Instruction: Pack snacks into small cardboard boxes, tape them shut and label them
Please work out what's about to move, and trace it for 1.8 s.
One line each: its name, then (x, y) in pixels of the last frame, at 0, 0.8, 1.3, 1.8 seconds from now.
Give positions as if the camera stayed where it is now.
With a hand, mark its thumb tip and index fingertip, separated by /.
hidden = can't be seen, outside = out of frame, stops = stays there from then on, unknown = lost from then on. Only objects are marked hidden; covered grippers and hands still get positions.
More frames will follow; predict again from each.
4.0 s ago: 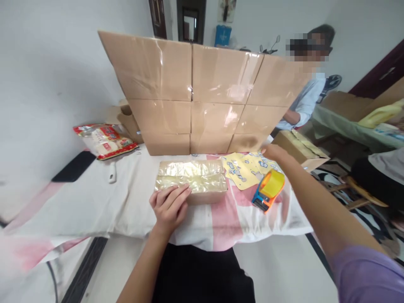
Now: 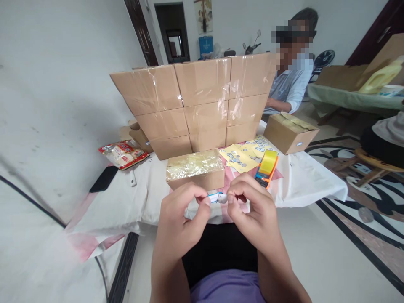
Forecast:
small white sticker label: (223, 198) (326, 194) (336, 195) (266, 179)
blue-bordered label strip: (213, 197) (252, 192) hidden hidden
left hand: (203, 197)/(207, 205) (249, 192)/(248, 196) (265, 153)/(257, 153) (252, 169)/(253, 181)
right hand: (228, 196)/(230, 203) (321, 194)/(316, 204) (334, 193)/(325, 202) (272, 178)/(270, 185)

